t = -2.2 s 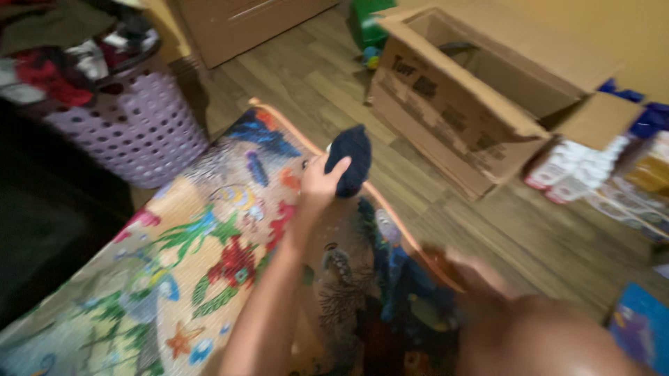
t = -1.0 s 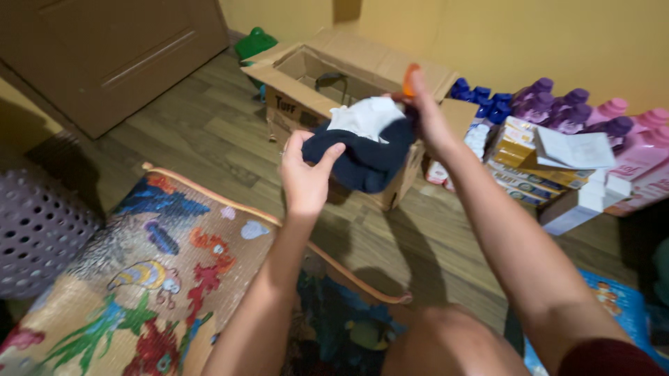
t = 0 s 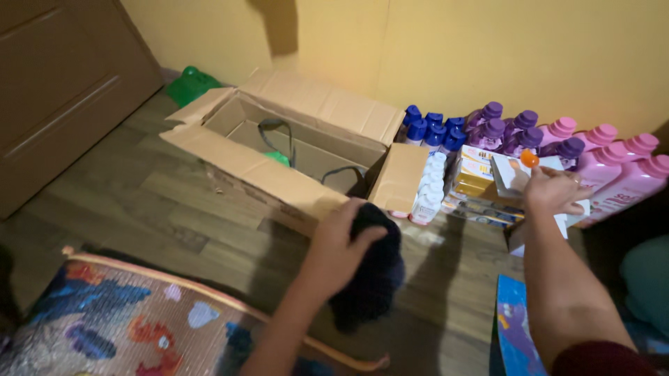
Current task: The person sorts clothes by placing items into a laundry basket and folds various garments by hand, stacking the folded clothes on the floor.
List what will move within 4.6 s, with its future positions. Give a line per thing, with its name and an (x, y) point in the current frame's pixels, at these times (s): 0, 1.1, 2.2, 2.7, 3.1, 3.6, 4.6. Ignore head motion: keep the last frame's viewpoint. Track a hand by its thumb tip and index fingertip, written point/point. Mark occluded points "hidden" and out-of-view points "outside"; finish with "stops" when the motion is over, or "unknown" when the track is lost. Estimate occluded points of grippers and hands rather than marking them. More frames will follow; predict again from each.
navy garment with white lining: (371, 266) (249, 290) hidden hidden hidden hidden hidden
left hand: (380, 227)/(366, 206) (199, 342)/(185, 305) unknown
right hand: (534, 169)/(541, 172) (247, 322)/(254, 271) unknown

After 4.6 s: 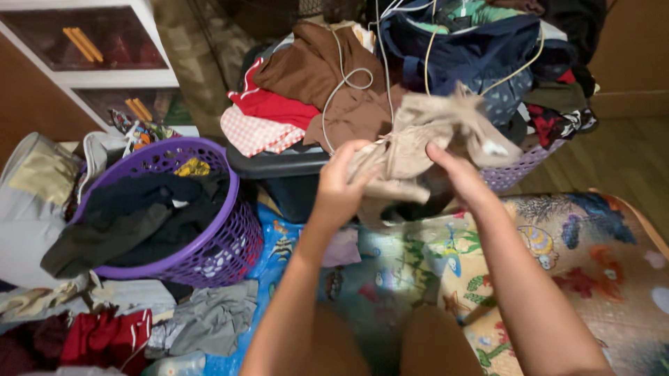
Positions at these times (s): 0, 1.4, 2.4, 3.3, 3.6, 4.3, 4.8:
beige lace bra: (423, 141) (421, 196) (345, 101) (382, 96) (378, 98) (336, 63) (268, 103)
left hand: (375, 168)/(371, 150) (408, 194)/(400, 181) (311, 102)/(334, 103) (323, 120)/(314, 72) (307, 115)/(312, 80) (305, 98)/(310, 97) (258, 112)/(257, 110)
right hand: (435, 143)/(422, 139) (402, 203)/(415, 185) (371, 106)/(371, 101) (399, 95)/(394, 104) (399, 102)/(392, 110) (357, 82)/(362, 72) (362, 187)/(353, 186)

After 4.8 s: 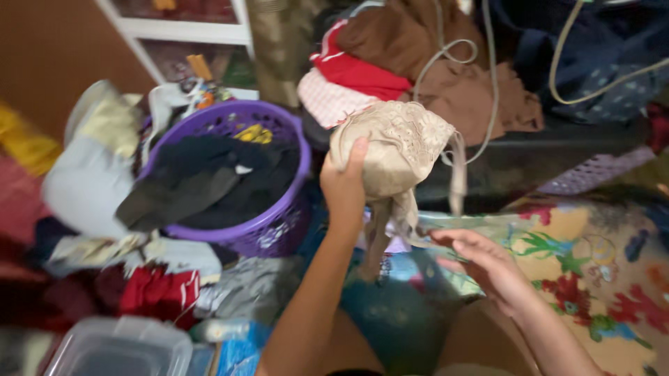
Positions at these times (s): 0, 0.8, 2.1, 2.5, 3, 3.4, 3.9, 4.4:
navy garment with white lining: (214, 159) hidden (264, 104) (241, 99) (241, 153) (241, 159) (246, 151) (246, 151)
beige lace bra: (392, 151) (167, 159) (211, 166) (217, 163) stops
light blue and cream baby carrier: (92, 167) (92, 167) (92, 167) (92, 167) (92, 167) (112, 189) outside outside
left hand: (360, 140)/(353, 131) (134, 178)/(143, 161) (175, 170)/(177, 169) (191, 193)/(167, 180) (107, 218)/(57, 214) (99, 194)/(77, 191) outside outside
right hand: (460, 235)/(441, 223) (215, 149)/(203, 147) (264, 94)/(263, 91) (247, 95)/(248, 91) (209, 180)/(225, 141) (217, 202)/(218, 172) (168, 228)/(167, 191) (122, 315)/(106, 262)

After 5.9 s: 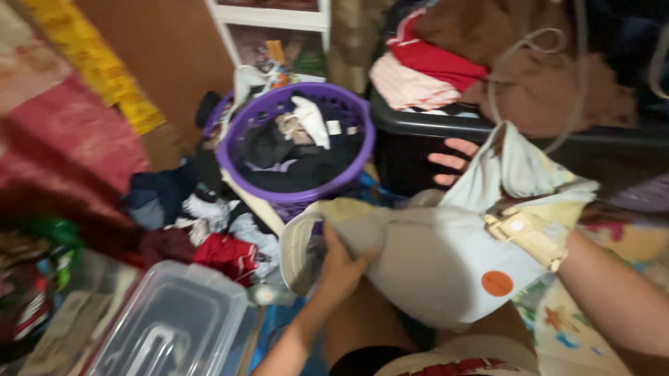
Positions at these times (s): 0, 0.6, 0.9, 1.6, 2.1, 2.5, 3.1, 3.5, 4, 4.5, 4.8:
light blue and cream baby carrier: (450, 251) (510, 194) (518, 224) (480, 157) (496, 163) (442, 241) (491, 253) (484, 245) (500, 257) (507, 260) (487, 259)
left hand: (372, 249)/(335, 215) (469, 122)/(481, 112) (465, 148)/(472, 149) (470, 62)/(488, 72) (448, 61)/(478, 65) (364, 223)/(367, 230) (490, 330)/(488, 305) (554, 308)/(546, 220) (534, 248)/(538, 237) (456, 328)/(441, 278) (432, 284)/(427, 255)
right hand: (496, 138)/(450, 142) (569, 172)/(522, 171) (536, 177)/(495, 177) (519, 178)/(501, 180) (399, 220)/(377, 230) (447, 176)/(427, 185) (464, 201)/(456, 186) (478, 213)/(453, 207) (505, 215)/(470, 222) (499, 216)/(451, 221) (493, 204)/(459, 203)

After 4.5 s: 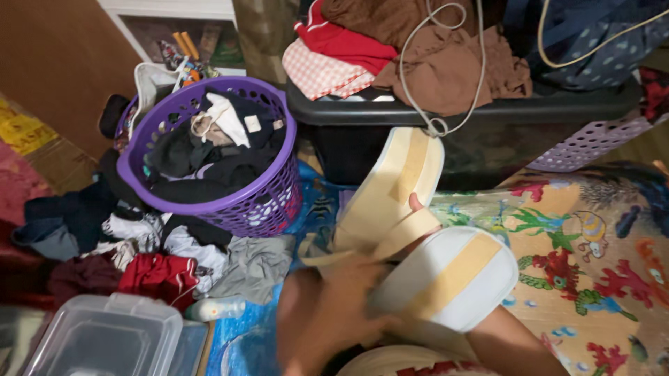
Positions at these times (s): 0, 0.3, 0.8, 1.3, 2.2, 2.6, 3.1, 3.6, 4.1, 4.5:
light blue and cream baby carrier: (418, 245) (404, 245) (337, 182) (325, 197) (340, 206) (327, 184) (339, 179) (345, 179) (344, 181) (333, 191)
left hand: (387, 318)/(369, 270) (364, 277)/(359, 247) (270, 214)/(279, 189) (267, 134)/(301, 148) (342, 187)/(292, 138) (331, 251)/(299, 235) (319, 239)/(297, 218) (308, 217)/(325, 215) (220, 258)/(220, 253) (266, 183)/(265, 161)
right hand: (416, 197)/(375, 209) (410, 186)/(381, 190) (366, 139)/(357, 121) (356, 154)/(316, 119) (364, 146)/(346, 154) (347, 129)/(335, 127) (363, 125)/(349, 120) (365, 127)/(353, 123) (366, 128)/(355, 125) (352, 144)/(345, 141)

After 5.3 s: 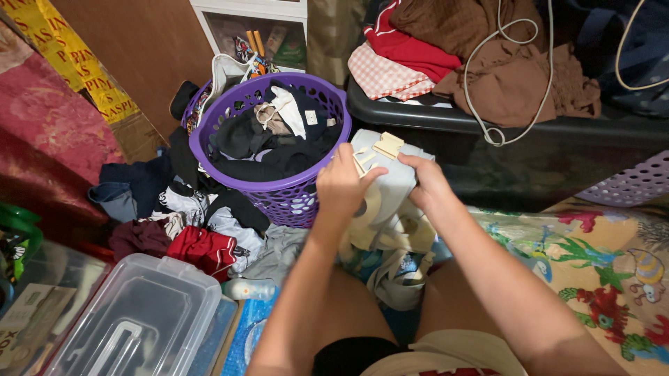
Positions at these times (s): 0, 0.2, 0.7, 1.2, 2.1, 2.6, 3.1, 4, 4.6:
light blue and cream baby carrier: (389, 198) (387, 194) (388, 189) (385, 187) (389, 185) (388, 181) (381, 133) (402, 127) (355, 160)
left hand: (392, 174)/(355, 152) (396, 166)/(361, 150) (383, 158)/(358, 145) (386, 158)/(358, 144) (385, 150)/(363, 138) (377, 159)/(355, 138) (379, 273)/(350, 244) (322, 239)/(312, 184) (294, 150)/(295, 119)
right hand: (401, 154)/(393, 149) (398, 158)/(391, 153) (400, 154)/(389, 151) (391, 158)/(384, 150) (378, 166)/(381, 147) (387, 158)/(387, 137) (412, 89)/(412, 59) (437, 94)/(457, 57) (374, 147)/(379, 101)

